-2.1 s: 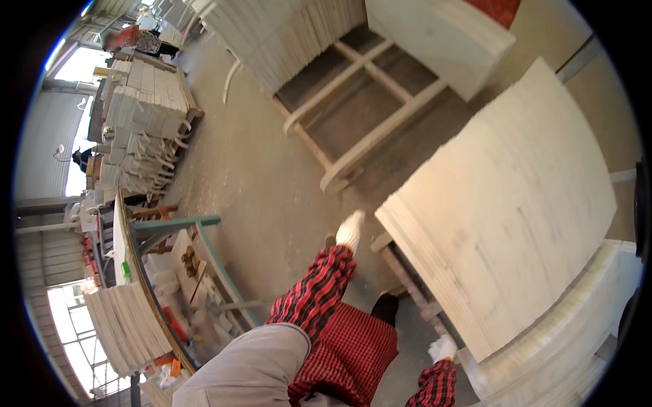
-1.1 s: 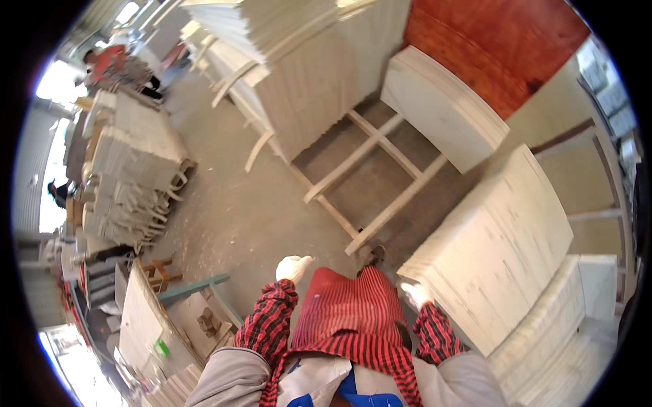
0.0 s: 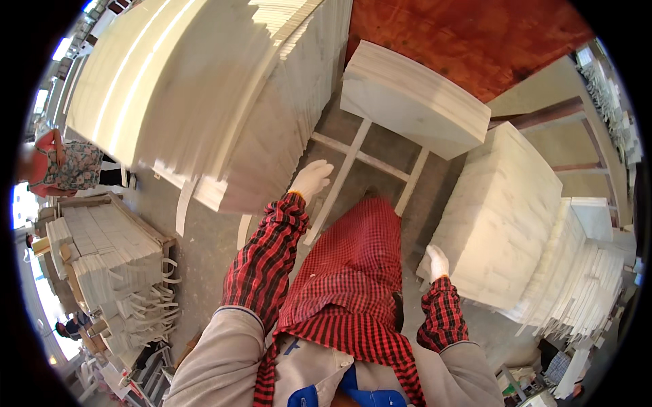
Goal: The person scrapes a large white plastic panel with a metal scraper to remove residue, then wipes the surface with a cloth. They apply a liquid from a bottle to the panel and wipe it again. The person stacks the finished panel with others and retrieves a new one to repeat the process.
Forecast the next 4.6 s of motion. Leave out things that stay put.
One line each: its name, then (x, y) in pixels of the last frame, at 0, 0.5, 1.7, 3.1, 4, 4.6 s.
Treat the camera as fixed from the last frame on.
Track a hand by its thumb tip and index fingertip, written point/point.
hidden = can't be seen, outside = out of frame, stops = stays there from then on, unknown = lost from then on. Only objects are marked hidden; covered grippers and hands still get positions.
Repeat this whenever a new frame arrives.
large glossy white panel: (407, 110) (407, 104) (385, 161) (247, 346) (203, 378) (157, 353)
left hand: (330, 166)/(325, 164) (353, 81)/(337, 83) (292, 162)/(302, 159) (260, 383)/(264, 379) outside/(285, 404) (245, 378)/(234, 369)
right hand: (428, 246)/(431, 245) (489, 155)/(489, 165) (498, 197)/(489, 195) (288, 144)/(305, 162) (155, 288)/(159, 290) (137, 316)/(143, 316)

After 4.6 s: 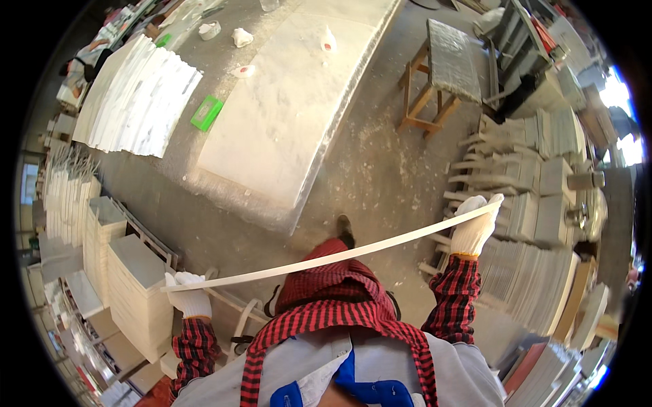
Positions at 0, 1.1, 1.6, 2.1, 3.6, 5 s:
large glossy white panel: (336, 257) (414, 130) (410, 105) (404, 71) (362, 52) (361, 50)
left hand: (166, 272)/(181, 283) (315, 234)/(341, 229) (320, 172)/(354, 165) (344, 83)/(366, 73) (300, 40)/(297, 60) (373, 63)/(362, 85)
right hand: (498, 198)/(480, 203) (466, 15)/(456, 20) outside outside outside outside

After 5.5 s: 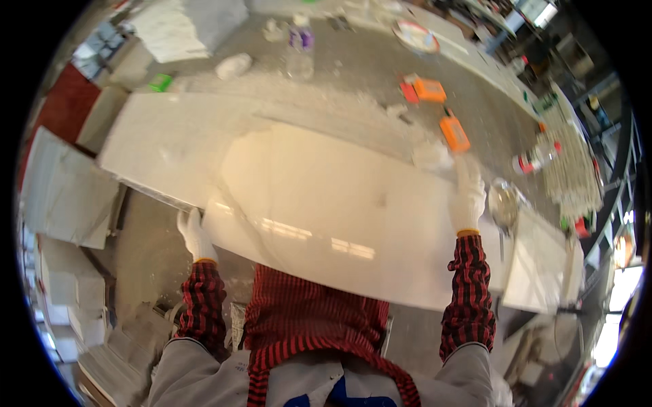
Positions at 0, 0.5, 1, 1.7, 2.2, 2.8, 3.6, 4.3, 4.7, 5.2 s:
crumpled white cloth: (432, 155) hidden hidden hidden hidden hidden hidden hidden (461, 254) (218, 204)
left hand: (194, 211)/(187, 207) (186, 214)/(180, 212) (193, 210)/(184, 207) (174, 233)/(180, 224) (225, 205)/(219, 187) (224, 203)/(219, 188) (237, 234)/(238, 215) (221, 253)/(224, 227) (214, 257)/(220, 231) (209, 274)/(214, 246)
right hand: (454, 185)/(458, 160) (458, 168)/(466, 157) (436, 221)/(443, 202) (213, 249)/(199, 225) (304, 179)/(306, 157) (455, 233)/(467, 220) (396, 264)/(406, 242) (306, 260)/(309, 245) (451, 249)/(463, 240) (218, 221)/(211, 202)

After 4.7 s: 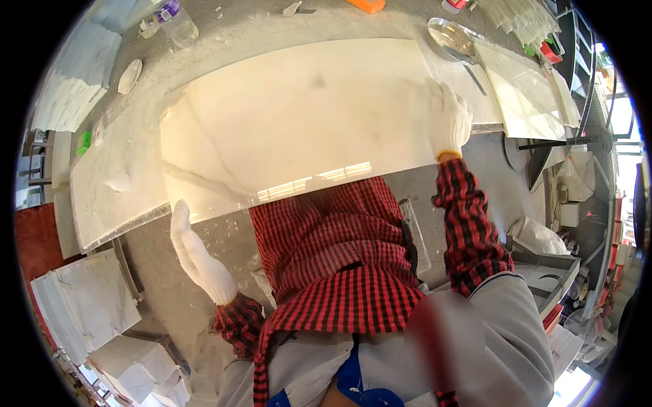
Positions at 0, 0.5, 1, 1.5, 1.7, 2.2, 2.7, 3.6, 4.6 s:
crumpled white cloth: (438, 104) (181, 192) outside outside outside outside outside hidden hidden
thin metal scraper blade: (459, 55) (459, 55) (459, 55) (459, 55) (459, 55) (459, 55) (453, 49) (460, 84) hidden
left hand: (184, 231)/(181, 206) (187, 249)/(182, 222) (346, 182)/(338, 147) (175, 207)/(154, 196) (298, 184)/(282, 148) (352, 171)/(374, 150) (355, 180)/(373, 159) (368, 183)/(378, 156) (306, 172)/(310, 150)
right hand: (423, 101)/(430, 88) (184, 203)/(170, 192) (332, 18)/(325, 3) (480, 129)/(480, 121) (482, 115)/(486, 108) (467, 65)/(480, 58) (463, 61)/(460, 56) (474, 98)/(467, 95) (468, 145)/(460, 140)

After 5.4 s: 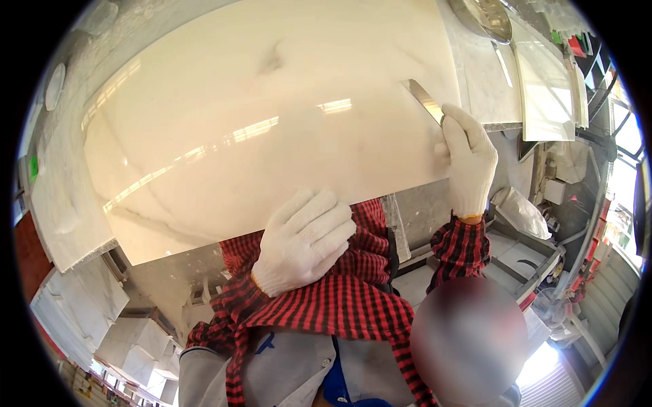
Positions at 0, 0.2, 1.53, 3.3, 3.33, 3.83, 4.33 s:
thin metal scraper blade: (426, 102) (424, 94) (423, 96) (424, 96) (426, 95) (470, 110) (454, 66)
small white squeeze bottle: (64, 223) (64, 223) (64, 223) (64, 223) (64, 223) (118, 187) (311, 122)
left hand: (340, 240)/(351, 223) (339, 238)/(351, 222) (350, 213)/(366, 193) (94, 223)/(83, 246) (92, 220)/(80, 244) (81, 207)/(72, 206) (293, 137)/(279, 116)
right hand: (452, 125)/(445, 115) (453, 123)/(452, 105) (452, 121)/(439, 101) (454, 115)/(445, 93) (456, 114)/(449, 93) (464, 121)/(467, 103) (460, 93)/(463, 76)

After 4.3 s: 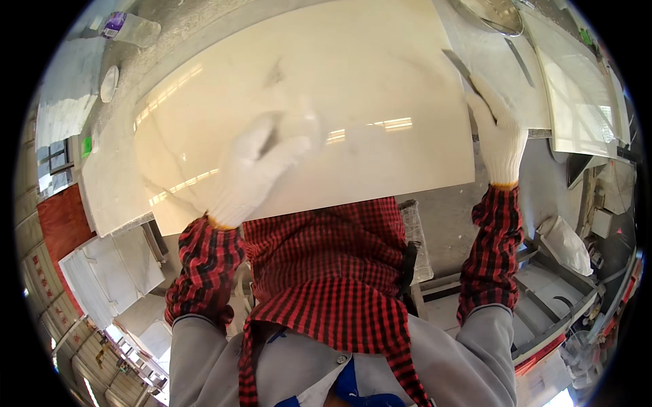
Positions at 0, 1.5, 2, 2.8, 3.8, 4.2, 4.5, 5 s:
thin metal scraper blade: (457, 65) (455, 42) (498, 35) (499, 35) (427, 92) (426, 92) (471, 51) (511, 22)
small white squeeze bottle: (298, 124) (365, 113) (215, 89) (192, 26) (190, 20) stops
left hand: (294, 138)/(290, 121) (363, 118)/(334, 127) (208, 88)/(221, 77) (194, 28)/(189, 25) (288, 133)/(261, 97) (346, 153)/(337, 103) (369, 138)/(354, 84) (449, 137)/(453, 97)
right hand: (473, 96)/(476, 78) (471, 69)/(473, 55) (512, 65)/(513, 51) (506, 47)/(506, 36) (440, 113)/(442, 91) (441, 113)/(442, 91) (485, 73)/(484, 53) (525, 49)/(524, 33)

